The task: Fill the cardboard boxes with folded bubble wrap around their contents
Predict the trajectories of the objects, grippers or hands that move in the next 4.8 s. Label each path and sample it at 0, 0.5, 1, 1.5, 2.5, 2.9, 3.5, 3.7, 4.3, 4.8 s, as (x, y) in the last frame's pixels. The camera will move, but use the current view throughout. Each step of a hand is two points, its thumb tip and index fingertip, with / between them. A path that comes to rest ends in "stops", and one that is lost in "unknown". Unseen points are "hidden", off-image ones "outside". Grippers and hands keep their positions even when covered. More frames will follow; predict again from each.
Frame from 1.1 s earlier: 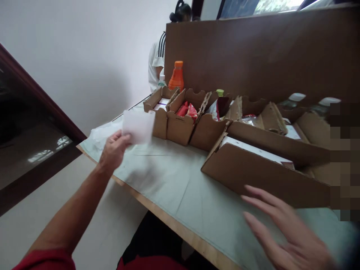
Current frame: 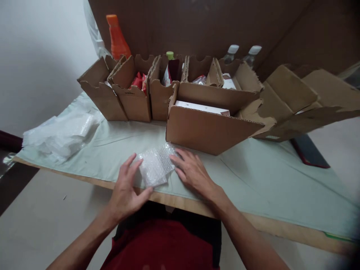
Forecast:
bubble wrap strip: (156, 165) (140, 171) (153, 176) (175, 170) (180, 167) (176, 167) (153, 180) (150, 180) (149, 160) (149, 159)
left hand: (147, 183)/(144, 161) (131, 160)/(133, 159) (132, 160)/(141, 155) (135, 155)/(129, 152) (148, 170)/(152, 156) (136, 163)/(130, 160) (146, 129)/(147, 117) (135, 145)/(143, 135) (139, 179)/(139, 161) (137, 178)/(136, 161)
right hand: (179, 167)/(172, 158) (170, 158)/(160, 151) (168, 175)/(165, 167) (224, 182)/(223, 173) (214, 181)/(218, 167) (220, 167)/(223, 163) (159, 225)/(150, 212) (154, 237)/(145, 219) (163, 189)/(163, 172) (152, 190)/(147, 183)

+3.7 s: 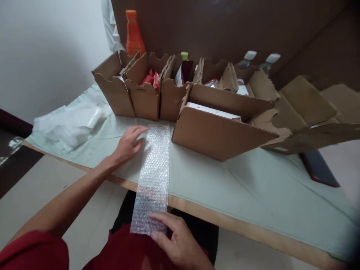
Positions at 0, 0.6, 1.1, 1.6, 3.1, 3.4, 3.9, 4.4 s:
bubble wrap strip: (153, 178) (154, 158) (154, 157) (152, 163) (156, 159) (149, 172) (180, 196) (353, 95)
left hand: (142, 142)/(150, 133) (142, 176)/(143, 158) (140, 175)/(140, 157) (137, 183)/(142, 177) (135, 163)/(135, 159) (150, 174)/(150, 168) (180, 205)/(181, 196) (202, 123)/(212, 107)
right hand: (153, 235)/(146, 216) (166, 188)/(168, 171) (155, 188)/(150, 181) (157, 182)/(153, 179) (159, 167)/(157, 160) (156, 178)/(155, 174) (183, 192)/(182, 186) (348, 92)/outside

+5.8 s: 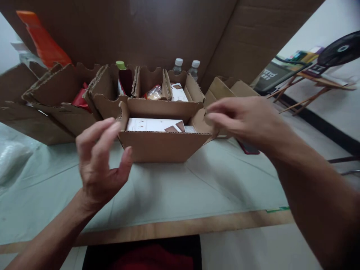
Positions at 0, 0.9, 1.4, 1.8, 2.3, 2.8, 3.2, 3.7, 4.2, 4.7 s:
cardboard box with white carton: (163, 133) hidden hidden hidden (222, 165) (234, 167) (256, 169) (253, 155) (241, 134) (221, 114)
left hand: (130, 147)/(126, 120) (163, 127)/(149, 82) unknown
right hand: (211, 119)/(209, 120) (296, 124)/(286, 96) unknown

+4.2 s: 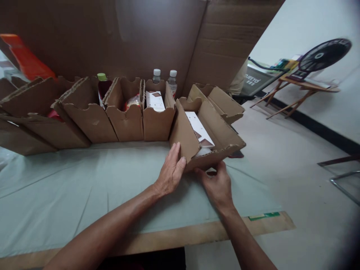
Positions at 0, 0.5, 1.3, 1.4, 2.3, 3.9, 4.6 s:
cardboard box with white carton: (204, 135) (191, 117) (179, 107) stops
cardboard box with white carton: (158, 111) (158, 111) (158, 111) (158, 111) (190, 175) (109, 141) (109, 141)
folded bubble wrap piece: hidden hidden hidden hidden hidden (47, 174) (105, 212)
left hand: (185, 158)/(180, 143) (184, 166)/(180, 152) (99, 221)/(113, 206) (89, 224)/(105, 212) (141, 186)/(134, 156) outside (70, 207)/(78, 186)
right hand: (195, 166)/(208, 160) (191, 138)/(192, 142) (167, 125)/(167, 115) (159, 119)/(160, 109) (198, 209)/(203, 200) (129, 196)/(136, 176) (91, 212)/(96, 206)

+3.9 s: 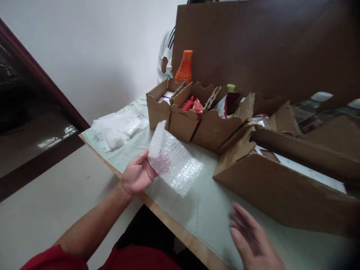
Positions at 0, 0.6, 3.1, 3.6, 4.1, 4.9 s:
folded bubble wrap piece: (173, 159) (199, 222) (143, 134) stops
bubble wrap strip: hidden hidden hidden hidden (114, 119) (69, 84)
left hand: (149, 149)/(162, 151) (185, 197)/(182, 179) (126, 89)/(127, 89) (121, 138)/(118, 127) (98, 115)/(99, 117) (35, 75)/(36, 81)
right hand: (231, 228)/(235, 209) (214, 223)/(206, 215) unknown

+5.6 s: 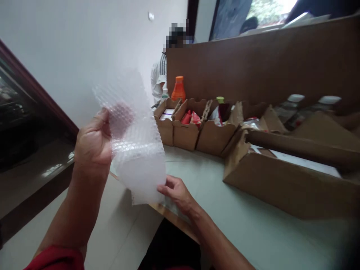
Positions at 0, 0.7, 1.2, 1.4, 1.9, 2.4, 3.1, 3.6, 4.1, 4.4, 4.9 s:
bubble wrap strip: (135, 143) (257, 232) (282, 245) (287, 246) (263, 245) (237, 233) (209, 200) (208, 194) (207, 192) (206, 194) (205, 196)
left hand: (106, 109)/(111, 106) (194, 203)/(188, 187) (237, 238)/(239, 214) (229, 219)/(231, 204) (204, 198)/(204, 191) (193, 171)/(195, 162) (188, 246)/(202, 217) (193, 215)/(193, 189) (198, 219)/(201, 201) (195, 220)/(201, 218) (197, 222)/(201, 216)
right hand: (158, 184)/(158, 185) (340, 241)/(331, 232) outside outside outside outside/(289, 269) (236, 253)/(214, 234) (225, 244)/(217, 227) (217, 235)/(211, 230) (220, 226)/(213, 224) (215, 227)/(207, 221)

